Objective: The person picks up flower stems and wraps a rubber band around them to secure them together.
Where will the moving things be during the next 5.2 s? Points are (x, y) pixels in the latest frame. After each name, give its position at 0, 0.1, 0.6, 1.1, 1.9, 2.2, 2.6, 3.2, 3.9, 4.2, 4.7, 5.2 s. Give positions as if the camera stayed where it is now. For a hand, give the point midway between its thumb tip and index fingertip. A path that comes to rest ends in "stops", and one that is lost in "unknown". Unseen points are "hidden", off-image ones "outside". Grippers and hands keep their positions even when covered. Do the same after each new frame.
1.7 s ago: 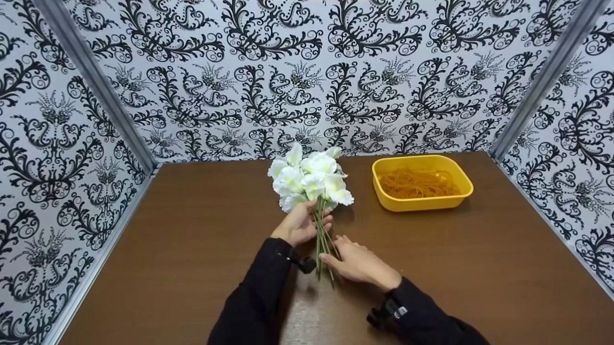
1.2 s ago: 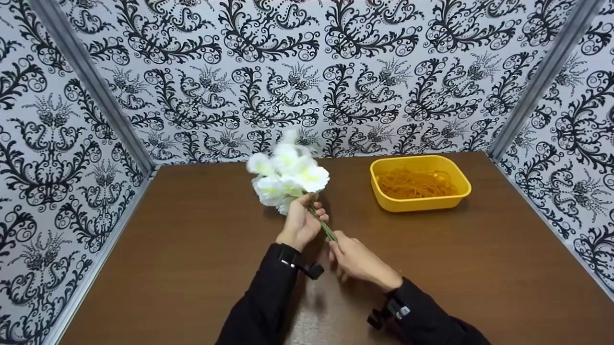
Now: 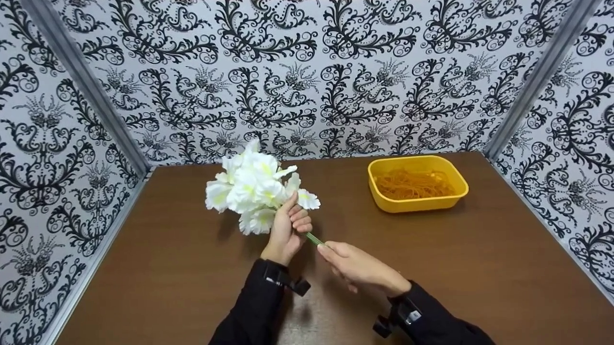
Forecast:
bunch of white flowers with green stems: (266, 196) (267, 195) (260, 193) (256, 192) (239, 194) stops
orange rubber band: hidden hidden hidden hidden hidden hidden hidden hidden hidden (412, 179) (383, 187) (354, 252)
left hand: (295, 206) (296, 209) (290, 208) (287, 207) (272, 201) (271, 201) (272, 201) (275, 201) (275, 202) (274, 201) stops

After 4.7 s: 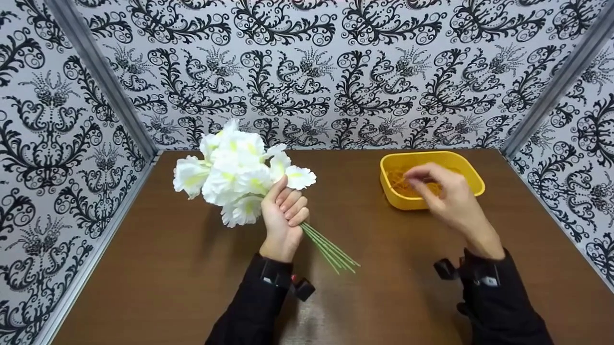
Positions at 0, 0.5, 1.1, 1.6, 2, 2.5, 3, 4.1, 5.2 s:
bunch of white flowers with green stems: (250, 183) (250, 183) (248, 184) (252, 184) (254, 184) (254, 184) (257, 184) (255, 189) (216, 188)
orange rubber band: (400, 183) (370, 250) (363, 253) (354, 250) (349, 246) (345, 245) (340, 242) (340, 236) (322, 254)
left hand: (283, 193) (282, 192) (281, 192) (284, 193) (285, 193) (285, 193) (288, 194) (288, 197) (265, 195)
right hand: (409, 184) (385, 239) (372, 247) (363, 246) (359, 242) (356, 244) (352, 238) (344, 227) (334, 273)

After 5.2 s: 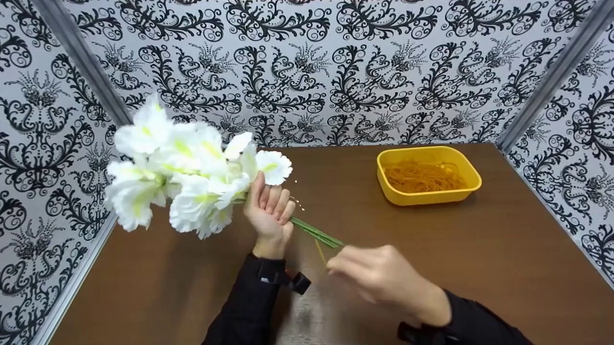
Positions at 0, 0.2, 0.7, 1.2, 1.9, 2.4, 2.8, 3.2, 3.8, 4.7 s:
bunch of white flowers with green stems: (211, 188) (220, 180) (255, 187) (223, 195) (224, 185) (267, 182) (241, 188) (209, 193) (218, 184) (225, 192)
orange rubber band: (320, 252) (336, 243) (346, 241) (327, 253) (332, 250) (350, 259) (334, 258) (315, 245) (326, 246) (322, 248)
left hand: (262, 193) (274, 195) (291, 205) (270, 199) (279, 199) (310, 212) (286, 203) (258, 195) (272, 195) (267, 196)
right hand: (332, 271) (354, 243) (348, 217) (314, 283) (346, 259) (345, 223) (320, 262) (311, 287) (335, 260) (318, 257)

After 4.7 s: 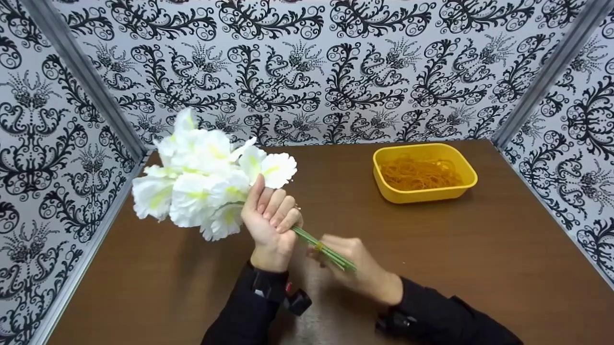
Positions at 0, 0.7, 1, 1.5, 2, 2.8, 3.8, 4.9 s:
bunch of white flowers with green stems: (219, 192) (184, 191) (179, 191) (174, 190) (175, 192) (207, 186) (257, 190) (244, 187)
orange rubber band: (318, 247) (308, 247) (313, 244) (316, 239) (317, 233) (319, 241) (343, 259) (335, 256)
left hand: (261, 196) (243, 197) (239, 196) (237, 196) (230, 194) (248, 190) (296, 203) (283, 197)
right hand: (314, 256) (312, 285) (327, 271) (337, 259) (350, 246) (350, 251) (342, 248) (340, 251)

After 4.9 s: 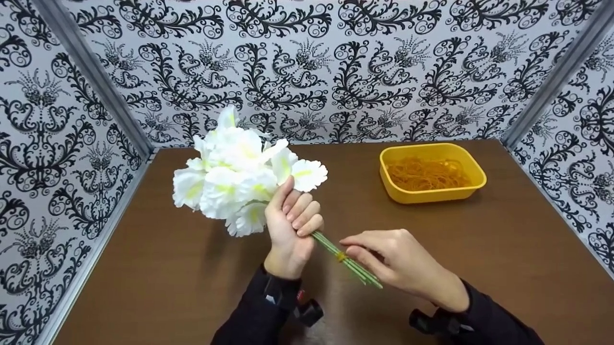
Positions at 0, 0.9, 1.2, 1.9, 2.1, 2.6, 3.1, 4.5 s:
bunch of white flowers with green stems: (251, 187) (249, 183) (266, 178) (291, 174) (290, 172) (299, 163) (319, 152) (341, 184)
orange rubber band: (342, 257) (340, 254) (343, 261) (346, 269) (346, 268) (349, 261) (354, 248) (346, 253)
left hand: (290, 197) (294, 195) (308, 200) (327, 206) (328, 204) (342, 202) (344, 215) (345, 231)
right hand: (347, 252) (343, 261) (344, 265) (349, 283) (349, 281) (352, 274) (357, 263) (350, 267)

